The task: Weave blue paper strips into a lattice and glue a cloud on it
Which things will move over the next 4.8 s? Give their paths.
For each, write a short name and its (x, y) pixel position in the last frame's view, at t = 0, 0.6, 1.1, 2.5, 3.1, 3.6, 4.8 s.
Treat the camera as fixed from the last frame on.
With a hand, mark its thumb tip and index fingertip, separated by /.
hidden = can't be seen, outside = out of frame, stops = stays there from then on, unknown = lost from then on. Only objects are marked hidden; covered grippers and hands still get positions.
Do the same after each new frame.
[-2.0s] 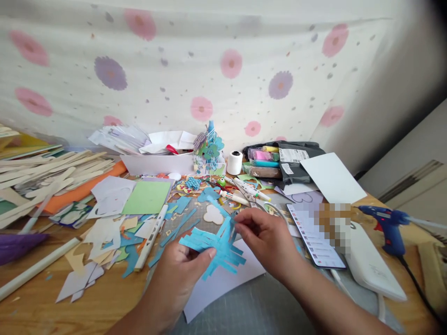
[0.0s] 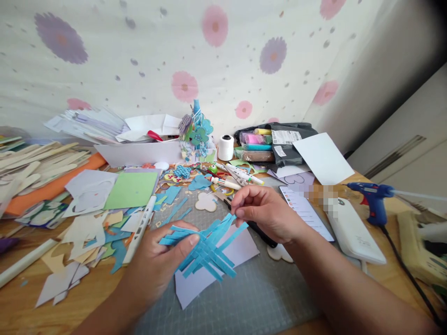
woven blue paper lattice: (204, 248) (200, 234) (198, 233) (209, 232) (211, 237) (212, 255) (218, 248)
left hand: (200, 234)/(199, 242) (191, 229)/(191, 235) (189, 224)/(189, 220) (187, 220)/(185, 207) (199, 230)/(197, 241) (205, 236)/(201, 245) (206, 241)/(200, 253)
right hand: (233, 214)/(235, 206) (235, 214)/(232, 213) (228, 217)/(226, 216) (214, 221)/(225, 227) (216, 214)/(224, 223) (211, 232)/(222, 239) (215, 234)/(219, 236)

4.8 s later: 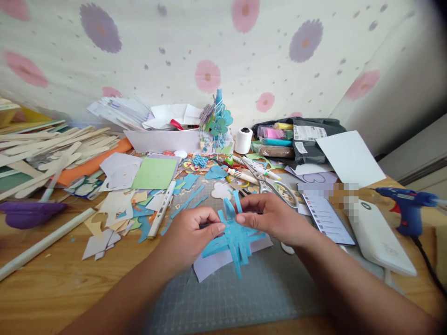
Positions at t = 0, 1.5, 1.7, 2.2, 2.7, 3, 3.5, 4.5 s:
woven blue paper lattice: (235, 233) (233, 232) (231, 235) (226, 242) (227, 241) (223, 223) (213, 214) (215, 215)
left hand: (224, 224)/(218, 234) (226, 222)/(218, 235) (226, 225)/(216, 238) (228, 228)/(213, 237) (228, 226)/(220, 235) (221, 214)/(212, 221) (210, 202)/(203, 210) (213, 202)/(208, 210)
right hand: (234, 219)/(236, 221) (238, 217)/(243, 221) (236, 219)/(241, 223) (231, 224)/(236, 228) (231, 222)/(237, 227) (238, 208)/(236, 210) (230, 216)/(240, 225) (228, 218)/(237, 225)

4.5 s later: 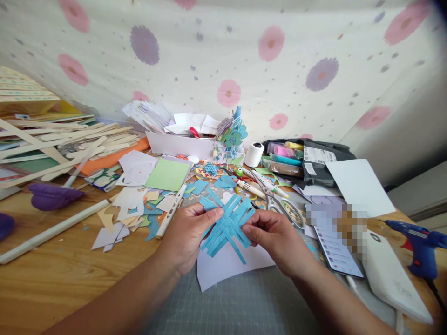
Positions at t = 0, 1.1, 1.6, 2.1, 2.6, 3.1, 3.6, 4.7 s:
woven blue paper lattice: (228, 223) (230, 225) (233, 228) (237, 232) (238, 232) (236, 230) (237, 231) (233, 218)
left hand: (228, 210)/(221, 217) (228, 211)/(223, 216) (227, 216)/(221, 197) (229, 222)/(226, 224) (228, 220)/(226, 228) (228, 217)/(222, 225) (227, 219)/(218, 229) (225, 216)/(216, 216)
right hand: (241, 227)/(247, 236) (242, 223)/(249, 234) (242, 220)/(253, 233) (244, 221)/(254, 232) (244, 218)/(252, 228) (245, 218)/(250, 226) (244, 219)/(251, 225) (251, 225)/(248, 201)

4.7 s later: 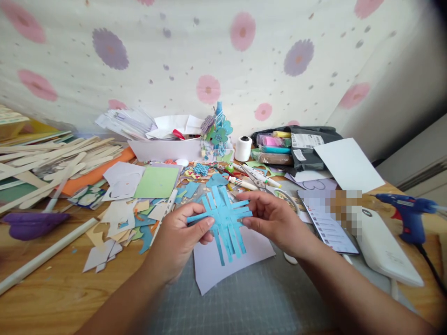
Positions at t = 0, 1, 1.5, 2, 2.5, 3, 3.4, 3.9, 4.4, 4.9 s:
woven blue paper lattice: (223, 218) (226, 215) (229, 218) (232, 218) (233, 220) (235, 221) (234, 221) (237, 223) (227, 213) (230, 215)
left hand: (215, 218)/(207, 218) (221, 219)/(218, 213) (223, 223)/(220, 217) (221, 218)/(216, 238) (221, 219)/(212, 238) (229, 227)/(218, 241) (227, 232)/(219, 241) (234, 235)/(222, 243) (224, 225)/(217, 235) (226, 226)/(213, 239)
right hand: (241, 223)/(237, 199) (240, 216)/(243, 196) (239, 214)/(239, 207) (242, 205)/(245, 216) (242, 205)/(244, 216) (244, 205)/(252, 222) (243, 205)/(250, 221) (243, 204)/(253, 220) (244, 213)/(252, 220) (245, 210)/(248, 209)

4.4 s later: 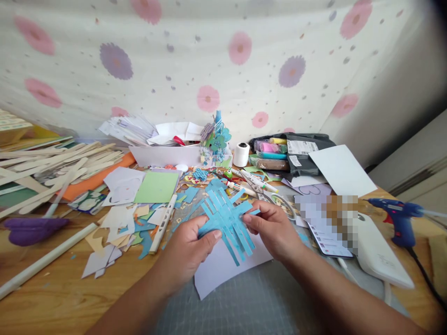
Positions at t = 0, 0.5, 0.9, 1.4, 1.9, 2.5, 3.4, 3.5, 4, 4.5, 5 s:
woven blue paper lattice: (226, 217) (229, 220) (236, 225) (240, 230) (238, 243) (236, 248) (235, 251) (234, 251) (241, 233) (238, 234) (235, 232)
left hand: (223, 229)/(217, 239) (225, 230)/(212, 243) (228, 230)/(219, 247) (229, 230)/(223, 258) (231, 234)/(228, 241) (228, 231)/(223, 243) (231, 233)/(221, 242) (230, 232)/(222, 241) (234, 233)/(229, 257) (243, 254)/(235, 258) (235, 248)/(229, 259)
right hand: (242, 217)/(250, 224) (243, 214)/(246, 213) (241, 206)/(245, 214) (248, 209)/(250, 217) (239, 219)/(244, 227) (239, 225)/(243, 232) (236, 224)/(240, 233) (236, 223)/(240, 232) (247, 209)/(248, 217) stops

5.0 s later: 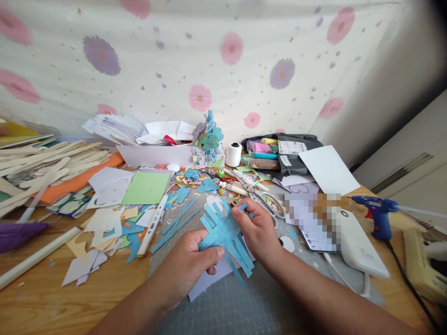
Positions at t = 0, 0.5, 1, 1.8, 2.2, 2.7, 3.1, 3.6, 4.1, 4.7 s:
woven blue paper lattice: (225, 232) (216, 220) (219, 250) (223, 261) (224, 259) (224, 261) (222, 259) (220, 262) stops
left hand: (225, 247)/(219, 259) (216, 233)/(211, 244) (183, 255)/(189, 241) outside/(232, 268) outside/(232, 267) (219, 334)/(230, 269) (214, 307)/(223, 266) (209, 285)/(215, 272) (204, 281)/(213, 272) (202, 281)/(213, 271)
right hand: (234, 208)/(237, 219) (229, 216)/(229, 223) (232, 250)/(240, 253) (239, 239)/(233, 242) (241, 243)/(237, 246) (239, 239)/(235, 249) (237, 244)/(231, 245) (237, 272)/(230, 264) (235, 276)/(228, 266) (233, 266)/(229, 264)

